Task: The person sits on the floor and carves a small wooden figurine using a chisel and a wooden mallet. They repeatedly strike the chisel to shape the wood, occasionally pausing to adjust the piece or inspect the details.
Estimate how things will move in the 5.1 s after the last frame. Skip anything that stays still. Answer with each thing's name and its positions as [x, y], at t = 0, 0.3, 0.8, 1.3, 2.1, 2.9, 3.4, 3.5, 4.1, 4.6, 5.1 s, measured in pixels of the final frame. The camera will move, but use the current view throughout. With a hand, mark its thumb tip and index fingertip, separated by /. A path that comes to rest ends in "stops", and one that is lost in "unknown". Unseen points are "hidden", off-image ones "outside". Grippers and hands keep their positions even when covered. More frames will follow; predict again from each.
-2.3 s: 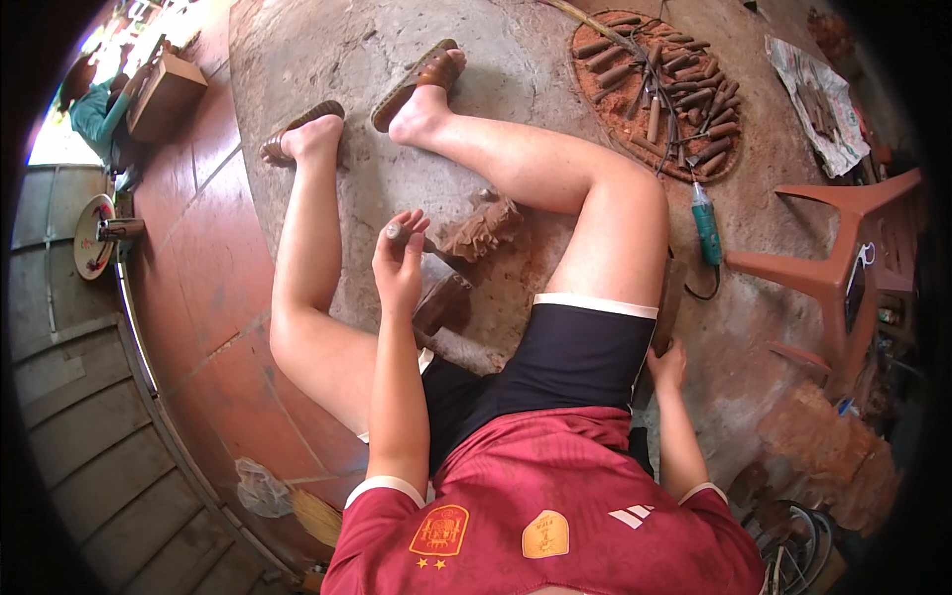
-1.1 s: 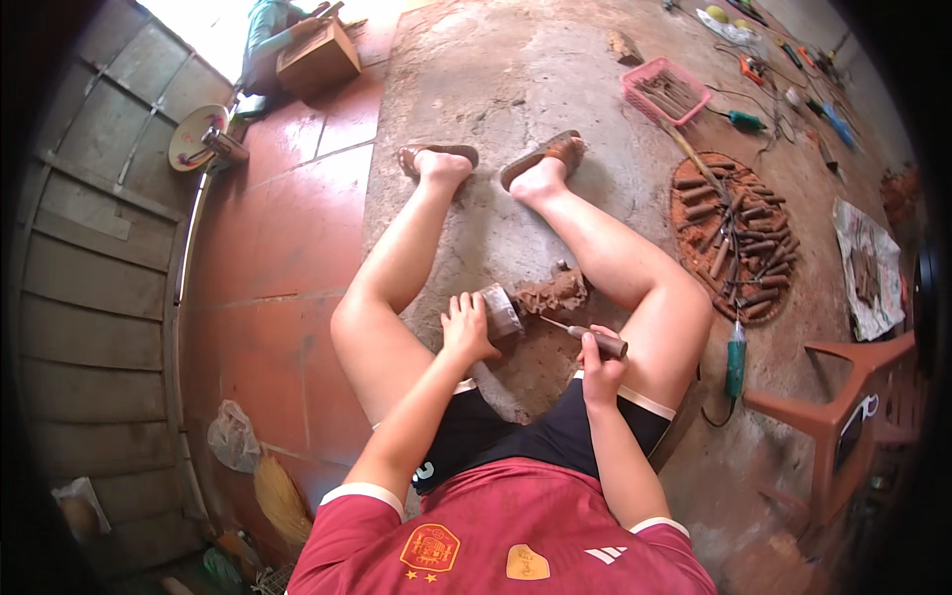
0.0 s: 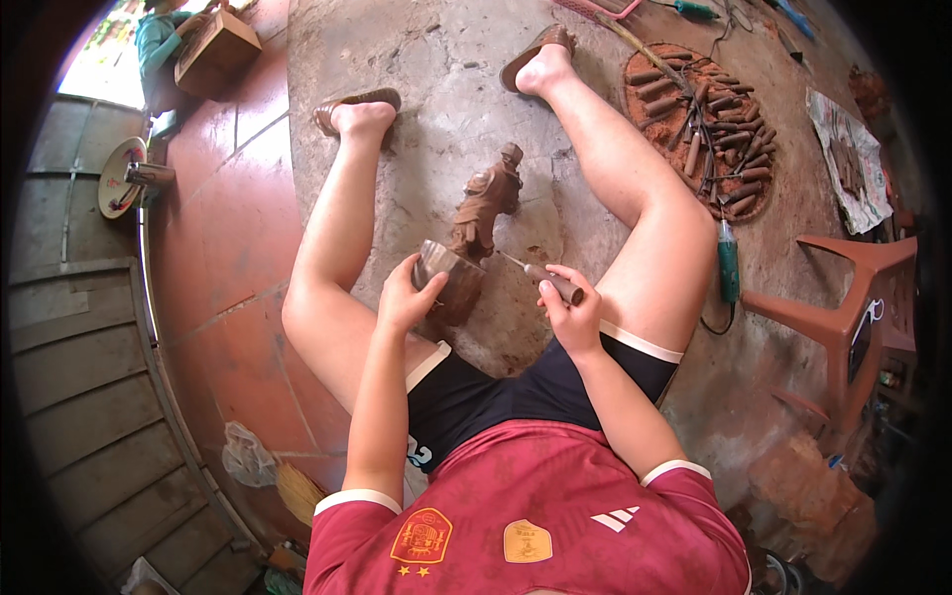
carved wooden figurine on block base: [472, 231] [445, 218] [456, 221] [516, 252] [506, 258] [502, 264] [503, 267] [504, 266] [506, 262] stops
wooden-handled chisel: [543, 277] [535, 276] [538, 263] [520, 275] [524, 271] [519, 243] [529, 244] [532, 244] [511, 284] [501, 281] [510, 286]
left hand: [444, 280]/[416, 256] [442, 285]/[398, 258] [451, 286]/[410, 253] [468, 304]/[458, 236] [464, 305]/[419, 276] [464, 298]/[423, 268] [463, 296]/[424, 256] [461, 295]/[424, 254] [458, 296]/[420, 258] [458, 300]/[421, 260] [498, 309]/[485, 253]
right hand: [545, 284]/[547, 269] [540, 281]/[541, 269] [551, 270]/[552, 259] [535, 296]/[522, 278] [531, 279]/[529, 261] [528, 239]/[526, 232] [535, 226]/[536, 232] [537, 228]/[540, 234] [518, 296]/[520, 282] [506, 301]/[508, 286] [503, 297]/[512, 276]

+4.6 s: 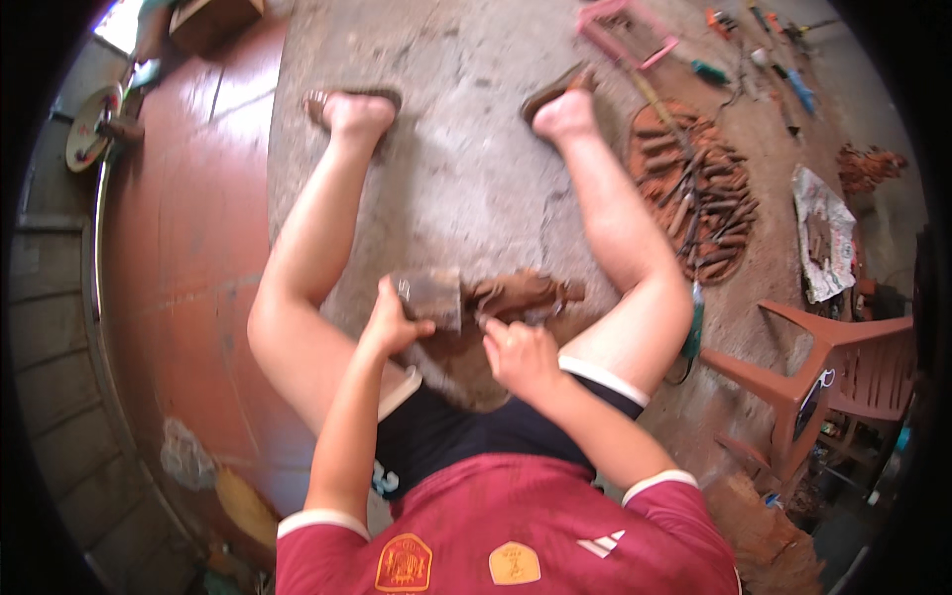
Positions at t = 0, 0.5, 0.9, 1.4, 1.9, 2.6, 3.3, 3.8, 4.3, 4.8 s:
carved wooden figurine on block base: [485, 295] [496, 296] [494, 296] [494, 296] [494, 296] [494, 296] [494, 296] [497, 307] [500, 281] [531, 301]
wooden-handled chisel: [485, 320] [493, 326] [458, 320] [461, 292] [464, 282] [469, 283] [485, 270] [465, 271] [426, 259] [439, 258]
flat wooden mallet: hidden hidden hidden hidden hidden [647, 361] [543, 313] [534, 322] [558, 324] [550, 317]
left hand: [431, 327]/[397, 279] [474, 345]/[471, 287] [476, 316]/[471, 294] [476, 295]/[477, 275] [478, 286]/[481, 268] [475, 294]/[481, 277] [492, 286]/[499, 265] [479, 280]/[479, 258] [447, 258]/[437, 244] [454, 262]/[446, 247]
right hand: [487, 340]/[490, 326] [484, 337]/[496, 316] [578, 343]/[587, 319] [602, 414]/[621, 412] [607, 412]/[624, 409] [625, 434]/[642, 394] [561, 390]/[584, 339] [555, 400]/[579, 345] [566, 397]/[592, 348] [557, 382]/[583, 337]

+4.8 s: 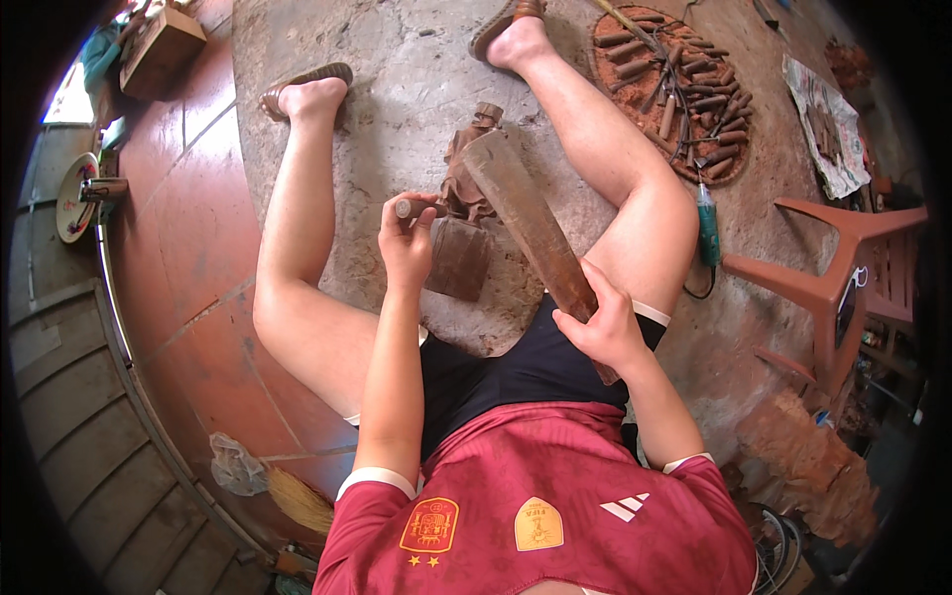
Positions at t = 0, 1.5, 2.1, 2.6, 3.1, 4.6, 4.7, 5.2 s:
wooden-handled chisel: [415, 208] [448, 178] [445, 186] [442, 182] [435, 188] [443, 178] [431, 174] [432, 192]
flat wooden mallet: [538, 241] [507, 196] [503, 214] [501, 209] [500, 205] [524, 204] [528, 195] [517, 206]
left hand: [431, 209]/[419, 195] [466, 185]/[460, 159] [467, 185]/[466, 169] [463, 189]/[459, 166] [455, 187]/[454, 172] [467, 179]/[461, 169] [456, 174]/[449, 170] [459, 187]/[449, 184]
right hand: [560, 310]/[579, 256] [544, 294]/[557, 215] [543, 300]/[543, 226] unknown

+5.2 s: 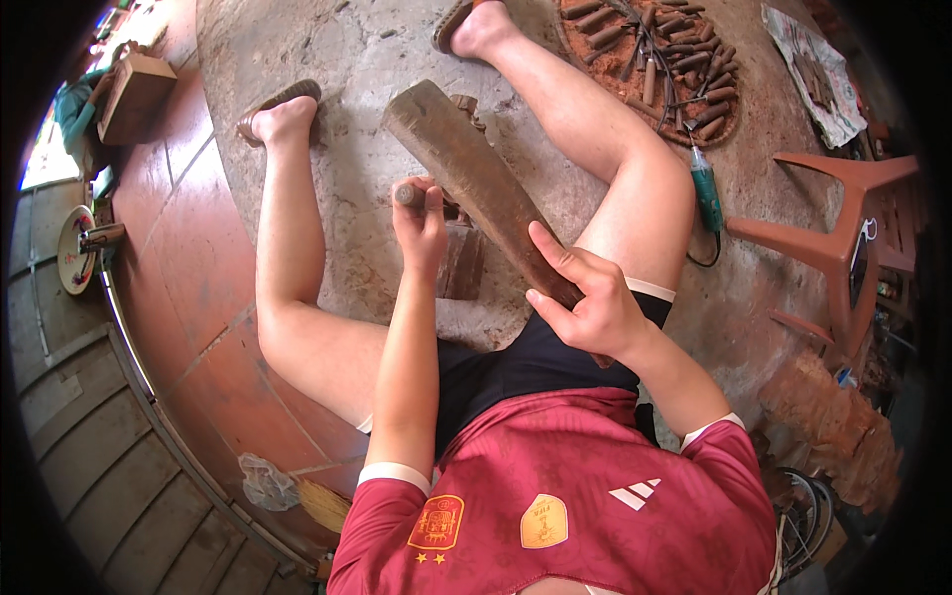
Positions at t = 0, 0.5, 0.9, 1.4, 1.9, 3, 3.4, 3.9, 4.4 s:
wooden-handled chisel: [411, 196] hidden hidden hidden [403, 191] hidden hidden hidden [429, 161]
flat wooden mallet: [491, 201] [467, 210] [471, 209] [453, 187] [464, 188] [466, 203] [470, 214] [476, 216] [482, 161]
left hand: [437, 187]/[427, 185] [466, 194]/[453, 176] [459, 189]/[451, 171] [447, 192]/[443, 172] [424, 185]/[416, 176] [450, 198]/[436, 176] [459, 195]/[441, 175] [468, 183]/[461, 167] [451, 169]/[447, 149]
right hand: [538, 294]/[534, 221] [529, 292]/[503, 230] [529, 285]/[500, 221] [526, 281]/[508, 213] [526, 286]/[514, 214] [529, 298]/[518, 231] [531, 303]/[516, 244] [527, 285]/[505, 222] [526, 265]/[521, 182]

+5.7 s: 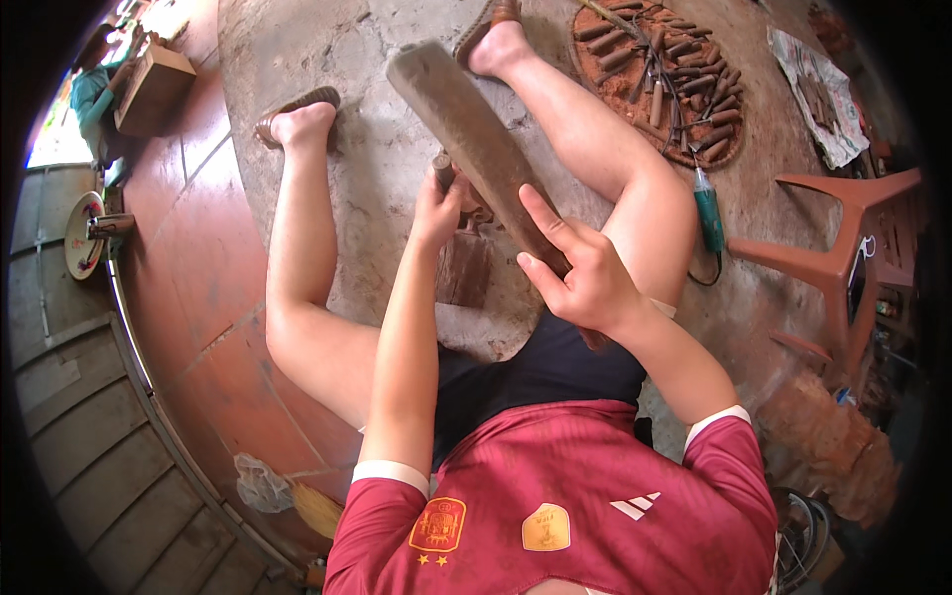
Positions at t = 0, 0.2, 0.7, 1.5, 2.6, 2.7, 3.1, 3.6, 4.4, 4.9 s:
wooden-handled chisel: [443, 171] [442, 173] [442, 181] [436, 193] [430, 192] [432, 188] hidden hidden hidden [461, 190]
flat wooden mallet: [491, 171] [505, 201] [504, 212] [536, 172] [557, 219] [558, 218] [492, 235] [473, 213] [497, 235] [550, 195]
left hand: [462, 177]/[462, 161] [463, 176]/[462, 161] [464, 176]/[462, 164] [451, 191]/[449, 197] [451, 171]/[446, 198] [457, 171]/[451, 194] [465, 188]/[463, 182] [472, 180]/[466, 190] [468, 192]/[467, 181] [483, 180]/[473, 193]
right hand: [528, 261]/[519, 187] [527, 258]/[516, 188] [527, 263]/[516, 196] [552, 253]/[554, 184] [561, 256]/[563, 208] [559, 266]/[563, 212] [528, 307]/[521, 245] [525, 320]/[519, 257] [529, 297]/[514, 232] [569, 291]/[576, 221]

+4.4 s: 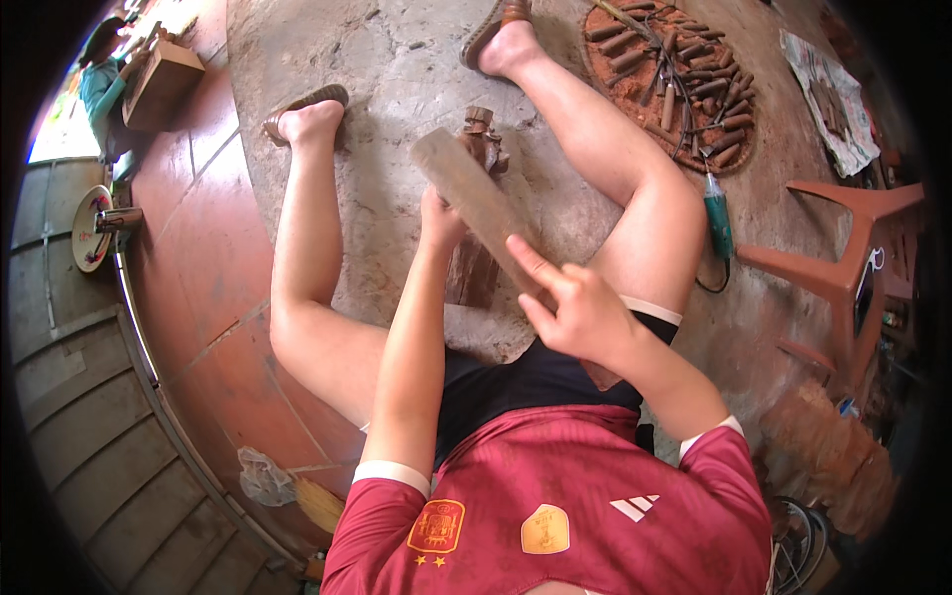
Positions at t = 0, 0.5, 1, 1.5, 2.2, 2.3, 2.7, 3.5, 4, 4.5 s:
carved wooden figurine on block base: [476, 156] [476, 156] [476, 206] stops
wooden-handled chisel: hidden [468, 190] [421, 242] [407, 220] [421, 190] [436, 187] [461, 217] [514, 280] [451, 214] [430, 232]
flat wooden mallet: [503, 238] [557, 199] [566, 232] [559, 231] [545, 229] [543, 228] [506, 219] [600, 227] [573, 239] [568, 233]
left hand: [476, 192]/[475, 181] [491, 180]/[480, 193] [430, 209]/[441, 226] [419, 191]/[428, 209] [440, 166]/[443, 189] [459, 166]/[459, 188] [512, 190]/[504, 173] [536, 264]/[520, 268] [474, 203]/[456, 199] [462, 222]/[455, 203]
right hand: [534, 301]/[520, 236] [574, 297]/[582, 227] [567, 283]/[582, 230] [561, 271]/[570, 225] [550, 273]/[557, 226] [552, 275]/[559, 224] [541, 296]/[538, 233] [588, 258]/[618, 212] [565, 262]/[596, 216] [562, 263]/[578, 212]

